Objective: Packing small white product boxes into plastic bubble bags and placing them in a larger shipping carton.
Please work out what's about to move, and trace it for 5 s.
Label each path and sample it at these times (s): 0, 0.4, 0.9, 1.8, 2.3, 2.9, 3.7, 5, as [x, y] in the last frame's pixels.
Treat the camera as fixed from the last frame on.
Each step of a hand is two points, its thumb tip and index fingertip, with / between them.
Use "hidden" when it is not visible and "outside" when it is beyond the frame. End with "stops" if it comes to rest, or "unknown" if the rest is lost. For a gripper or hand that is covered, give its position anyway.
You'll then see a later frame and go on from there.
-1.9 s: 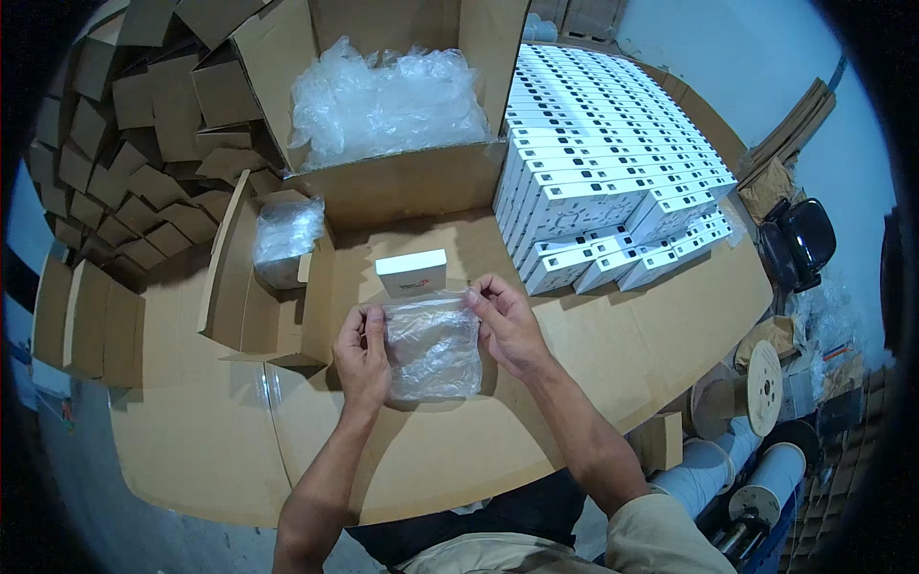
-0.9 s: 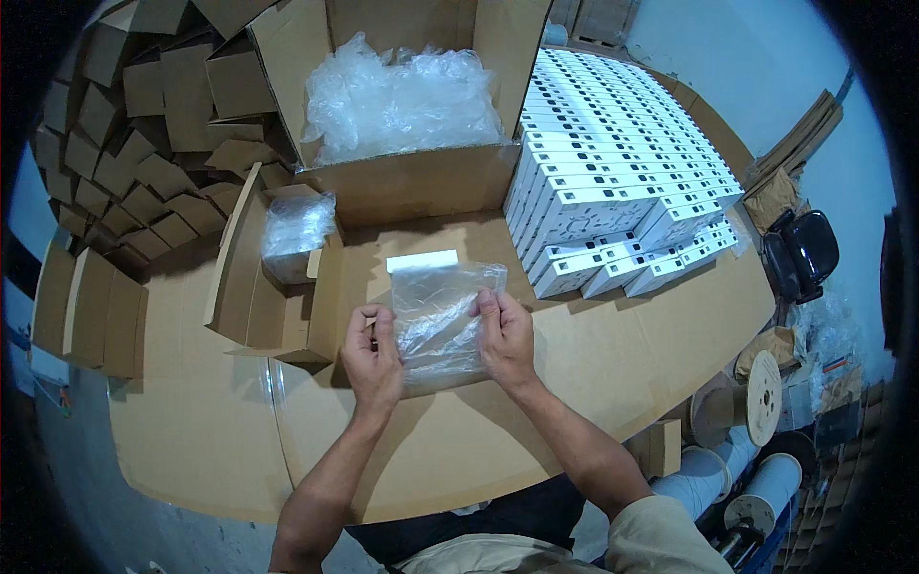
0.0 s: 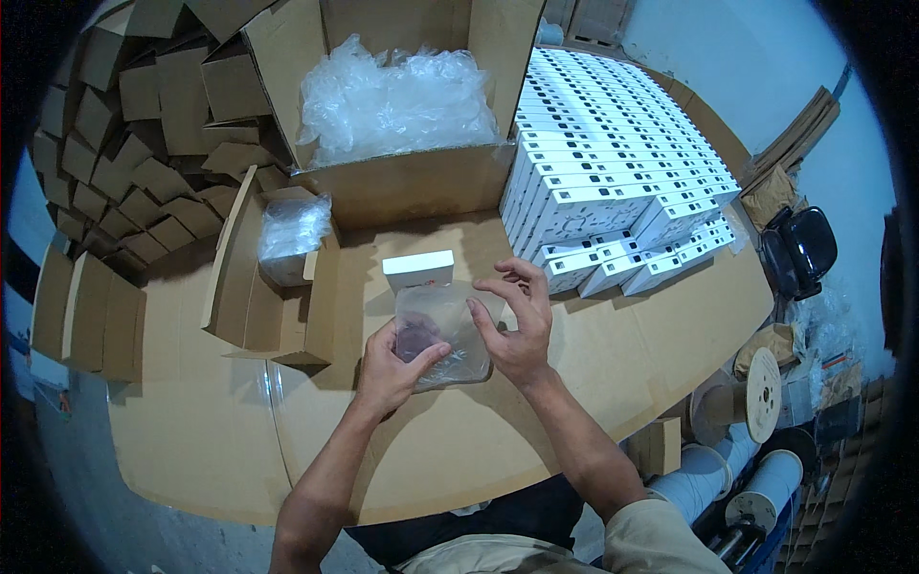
clear plastic bag: [444, 334] [442, 335] [436, 337] [435, 332] [429, 322] [422, 316] [417, 320] [425, 319]
small white product box: [418, 270] [418, 270] [418, 270] [418, 270] [418, 270] [420, 268] [435, 241] [429, 300]
left hand: [447, 349]/[433, 330] [448, 348]/[432, 329] [443, 345]/[427, 327] [454, 356]/[430, 316] [441, 346]/[422, 324] [436, 340]/[417, 324] [429, 341]/[410, 322] [433, 338]/[415, 315]
right hand: [473, 304]/[482, 285] [475, 306]/[482, 293] [473, 317]/[476, 309] [442, 335]/[434, 317] [486, 247]/[469, 234] [447, 279]/[440, 247] [469, 252]/[484, 234] [455, 274]/[460, 265]

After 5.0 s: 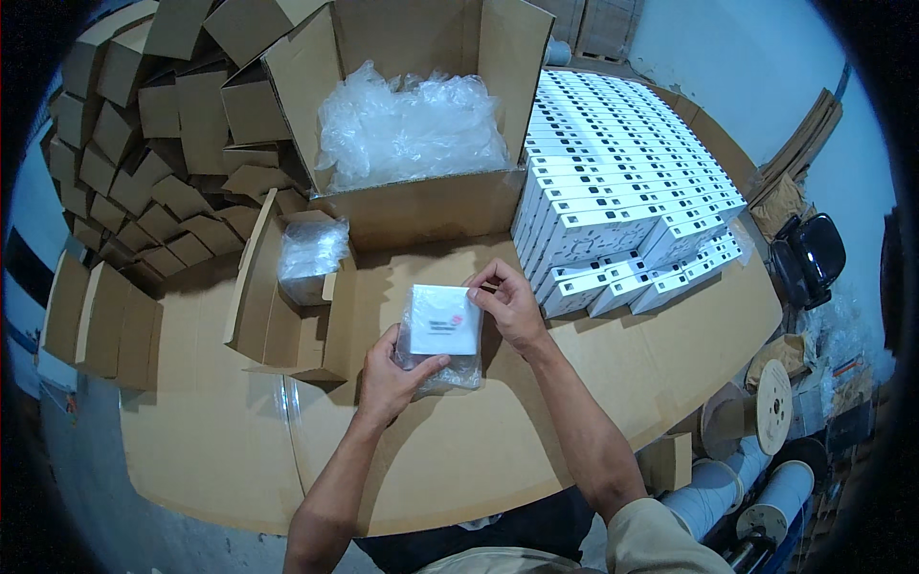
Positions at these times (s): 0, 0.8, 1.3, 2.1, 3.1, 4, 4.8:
small white product box: [444, 320] [428, 319] [429, 340] [437, 337] stops
left hand: [447, 357]/[429, 334] [409, 321]/[409, 314] [389, 314]/[406, 312] [424, 329]/[421, 316] [408, 319]/[400, 324] [410, 319]/[399, 319] [433, 340]/[422, 315]
right hand: [468, 295]/[473, 287] [446, 305]/[438, 302] [449, 297]/[432, 300] [462, 329]/[452, 315] [463, 311]/[470, 299] [466, 321]/[453, 315] [462, 341]/[455, 318]

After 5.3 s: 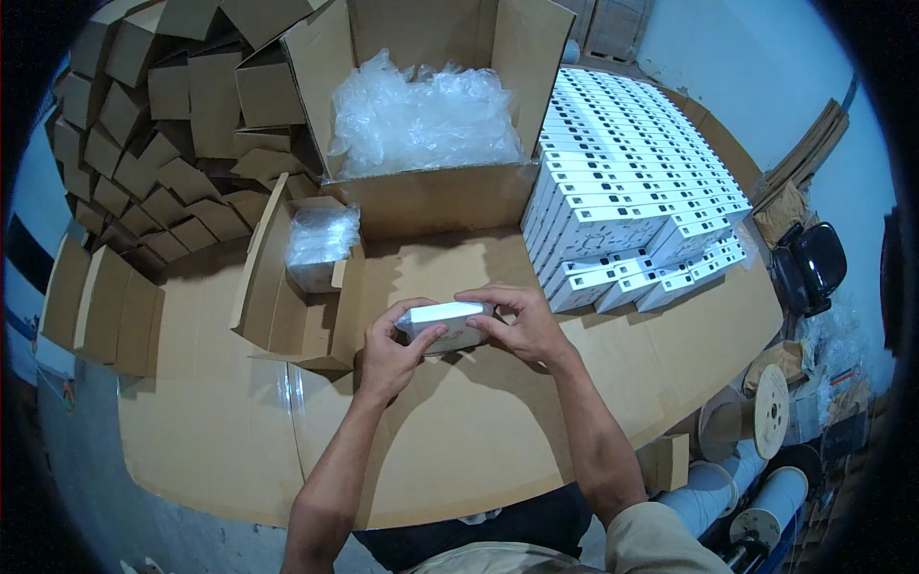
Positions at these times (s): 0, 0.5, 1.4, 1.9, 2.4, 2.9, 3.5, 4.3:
clear plastic bag: [445, 326] [457, 312] [309, 248] [311, 251] [310, 270] [310, 278] stops
small white product box: [447, 326] [460, 312] [312, 248] [313, 251] [312, 271] [312, 281] stops
left hand: [445, 328]/[434, 310] [445, 347]/[413, 308] [446, 412]/[412, 367] [445, 412]/[413, 368] [446, 412]/[409, 366] [447, 413]/[408, 364] [445, 401]/[411, 353] [419, 307]/[402, 271]
right hand: [472, 322]/[461, 299] [484, 310]/[484, 295] [352, 259]/[349, 239] [350, 256]/[346, 233] [342, 271]/[330, 257] [336, 271]/[334, 263] [414, 290]/[406, 256] [710, 245]/[718, 217]

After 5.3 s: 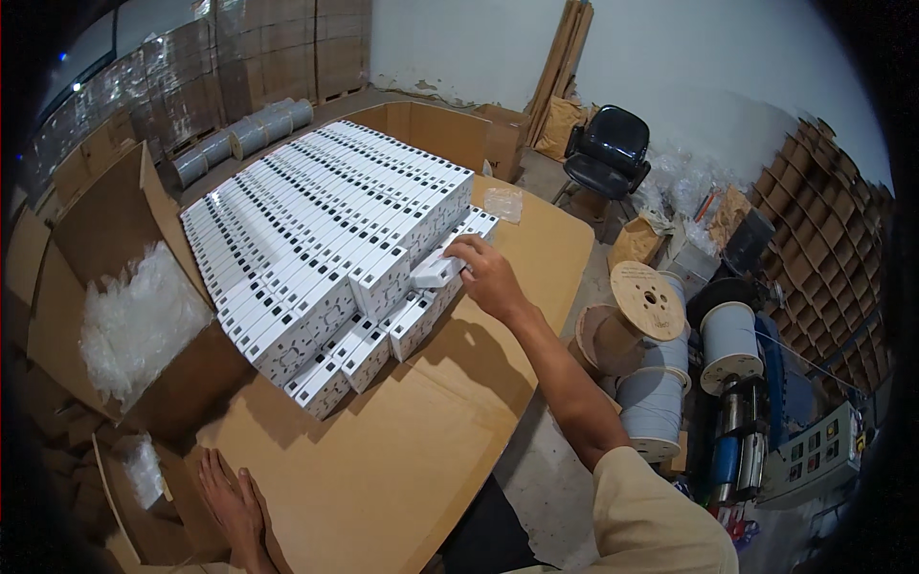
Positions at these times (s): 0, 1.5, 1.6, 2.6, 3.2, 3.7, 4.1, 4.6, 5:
small white product box: [437, 270] [193, 482] [184, 478] [216, 475] [198, 480] stops
clear plastic bag: hidden hidden hidden hidden hidden hidden hidden [139, 264] [77, 238]
left hand: [239, 476]/[212, 455] [201, 473]/[204, 467] [198, 474]/[197, 469] [244, 479]/[217, 459] [155, 407]/[147, 400] [144, 296]/[133, 279] [158, 295]/[148, 275] [142, 270]/[133, 264] [73, 248]/[69, 248]
right hand: [464, 273]/[448, 258] [252, 468]/[224, 454] [250, 467]/[226, 455] [282, 452]/[258, 427] [297, 439]/[275, 424] [291, 444]/[271, 426] stops

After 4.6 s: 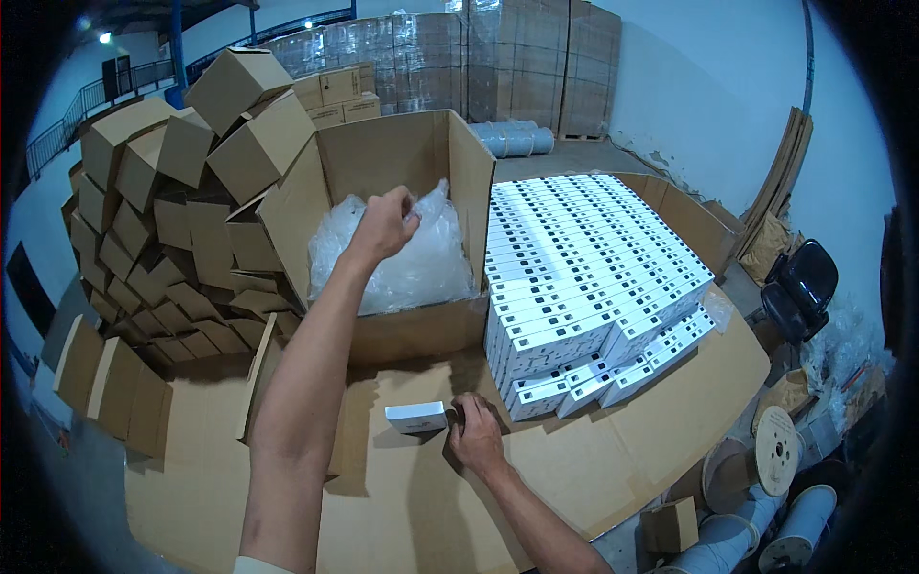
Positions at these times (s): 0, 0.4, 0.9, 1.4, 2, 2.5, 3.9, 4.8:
clear plastic bag: [416, 211] [383, 155] [426, 416] [434, 453] [433, 459] [436, 459] [432, 436] [415, 452]
left hand: [418, 217]/[409, 206] [376, 161]/[366, 157] [412, 423]/[407, 411] [424, 452]/[418, 443] [386, 437]/[399, 450] [388, 437]/[395, 442] [385, 444]/[388, 426] [378, 433]/[392, 432]
right hand: [457, 419]/[458, 403] [460, 422]/[460, 405] [479, 424]/[472, 412] [447, 438]/[448, 430] [445, 450]/[449, 430] [455, 440]/[464, 435] [473, 415]/[462, 413] [440, 431]/[446, 436]

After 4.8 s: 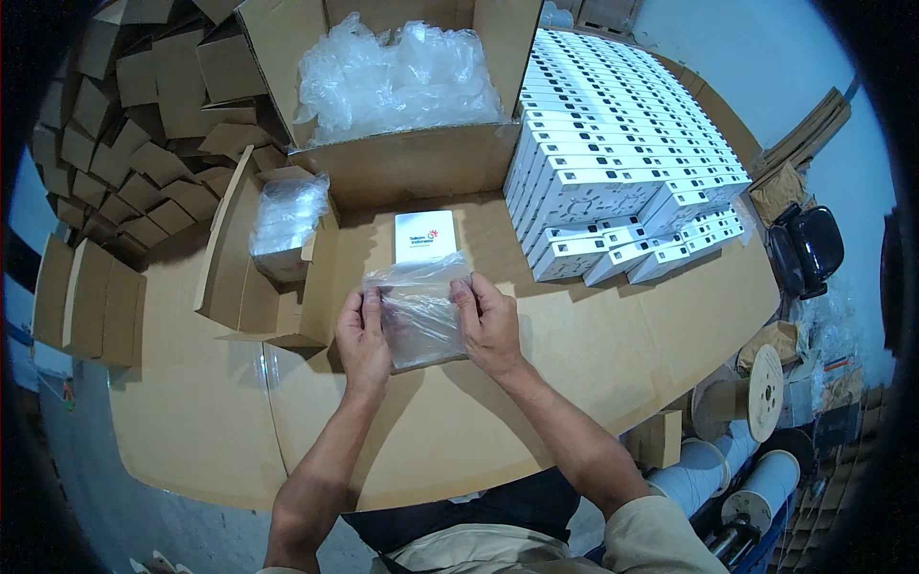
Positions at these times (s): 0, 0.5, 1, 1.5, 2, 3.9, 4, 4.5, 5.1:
clear plastic bag: [421, 313] [425, 317] [434, 331] [428, 323] [426, 291] [428, 292] stops
left hand: [377, 289]/[393, 288] [369, 290]/[378, 292] [382, 288]/[388, 291] [370, 289]/[372, 284] [409, 300]/[396, 277] [404, 301]/[395, 279] [404, 302]/[396, 281] [407, 303]/[397, 281] [403, 300]/[403, 291]
right hand: [453, 286]/[458, 294] [452, 288]/[462, 287] [447, 298]/[443, 296] [448, 292]/[450, 302] [474, 262]/[479, 249] [445, 279]/[444, 249] [444, 278]/[443, 246] [446, 285]/[452, 233] [458, 286]/[453, 290]

